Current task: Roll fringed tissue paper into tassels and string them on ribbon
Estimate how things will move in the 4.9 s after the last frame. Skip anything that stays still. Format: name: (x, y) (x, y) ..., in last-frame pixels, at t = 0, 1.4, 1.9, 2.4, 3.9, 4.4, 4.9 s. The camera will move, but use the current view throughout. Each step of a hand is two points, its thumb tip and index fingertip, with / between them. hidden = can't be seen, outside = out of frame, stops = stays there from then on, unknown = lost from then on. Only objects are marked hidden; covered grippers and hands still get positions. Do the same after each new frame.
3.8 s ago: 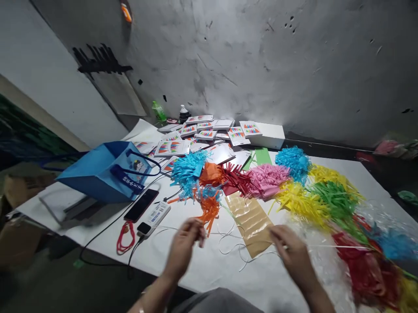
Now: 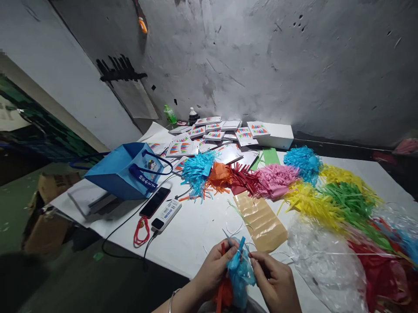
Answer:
orange tissue tassel: (224, 291) (223, 290) (207, 253) (214, 274) (228, 279) (227, 270) (227, 271)
light blue tissue tassel: (240, 272) (237, 266) (239, 265) (246, 251) (326, 267) stops
thin white ribbon: (251, 248) (247, 256) (251, 249) (239, 229) (246, 246) stops
left hand: (238, 247)/(238, 253) (243, 255)/(246, 254) (210, 215)/(206, 205) (237, 237)/(238, 245) (245, 253)/(242, 254) (239, 241)/(236, 245) (239, 240)/(239, 246)
right hand: (252, 262)/(245, 260) (247, 260)/(245, 266) (255, 257)/(253, 262) (265, 255)/(261, 258) (249, 250)/(244, 257) (253, 255)/(247, 254) (254, 255)/(249, 258)

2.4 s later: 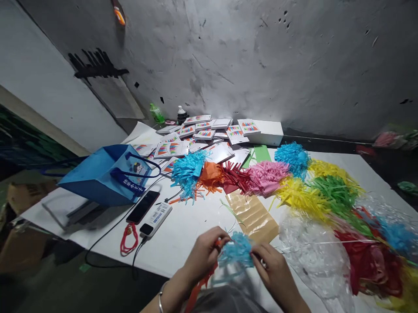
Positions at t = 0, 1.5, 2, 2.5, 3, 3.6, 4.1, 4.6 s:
orange tissue tassel: (204, 278) (218, 282) (217, 272) (218, 274) (220, 278) stops
light blue tissue tassel: (237, 251) (313, 259) stops
thin white ribbon: (230, 229) (236, 246) (239, 246) (240, 247) (241, 249) (241, 249) (240, 253) (237, 254)
left hand: (227, 238)/(229, 245) (235, 254)/(233, 254) (229, 242)/(226, 246) (229, 241)/(230, 247) (229, 243)/(233, 250) (231, 242)/(234, 250) (234, 252)/(237, 250) (237, 253)/(238, 257)
right hand: (257, 253)/(252, 256) (239, 251)/(234, 258) (243, 255)/(238, 254) (244, 255)/(240, 257) (245, 257)/(241, 260) (245, 263)/(239, 258) (242, 258)/(240, 267) (238, 254)/(236, 263)

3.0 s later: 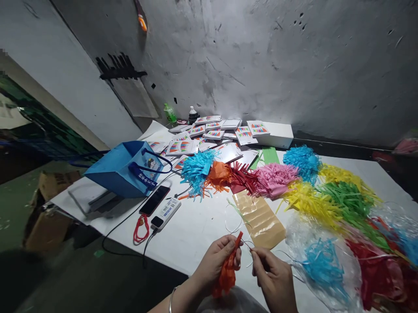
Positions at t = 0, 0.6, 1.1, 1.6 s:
left hand: (237, 239)/(240, 247) (239, 239)/(242, 247) (242, 249)/(244, 248) (244, 250)/(245, 254)

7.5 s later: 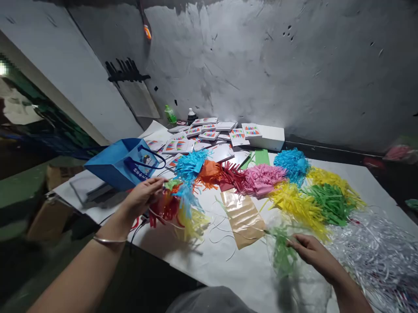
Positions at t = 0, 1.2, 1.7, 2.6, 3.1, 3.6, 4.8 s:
multicolored tassel garland: (180, 211) (209, 227) (207, 212) (201, 217) (208, 232) (204, 242) (215, 234)
thin white ribbon: (222, 233) (250, 226) (246, 219) (214, 239) (245, 219) (191, 228) (173, 231)
left hand: (168, 181)/(170, 182) (209, 216)/(213, 215) (184, 192)/(184, 191) (182, 202)/(186, 201) (188, 226)/(189, 227) (189, 229)/(187, 234) (218, 246)/(224, 240)

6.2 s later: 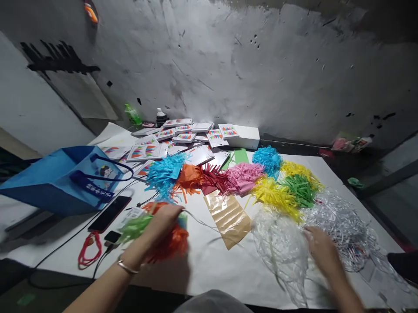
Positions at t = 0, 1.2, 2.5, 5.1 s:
multicolored tassel garland: (160, 233) (204, 259) (212, 276) (186, 231)
left hand: (179, 212)/(184, 213) (213, 259)/(213, 223) (213, 282)/(223, 243) (199, 243)/(203, 237)

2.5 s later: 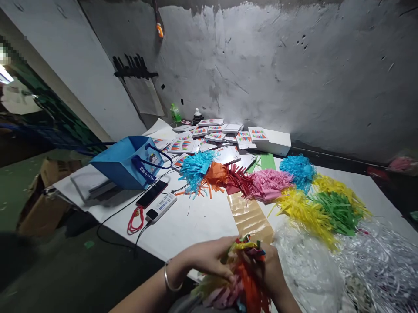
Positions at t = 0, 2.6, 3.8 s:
multicolored tassel garland: (238, 276) (215, 224) (223, 229)
left hand: (241, 284)/(250, 247) (226, 240)/(230, 235) (223, 240)/(228, 237)
right hand: (241, 252)/(242, 260) (243, 242)/(245, 250) unknown

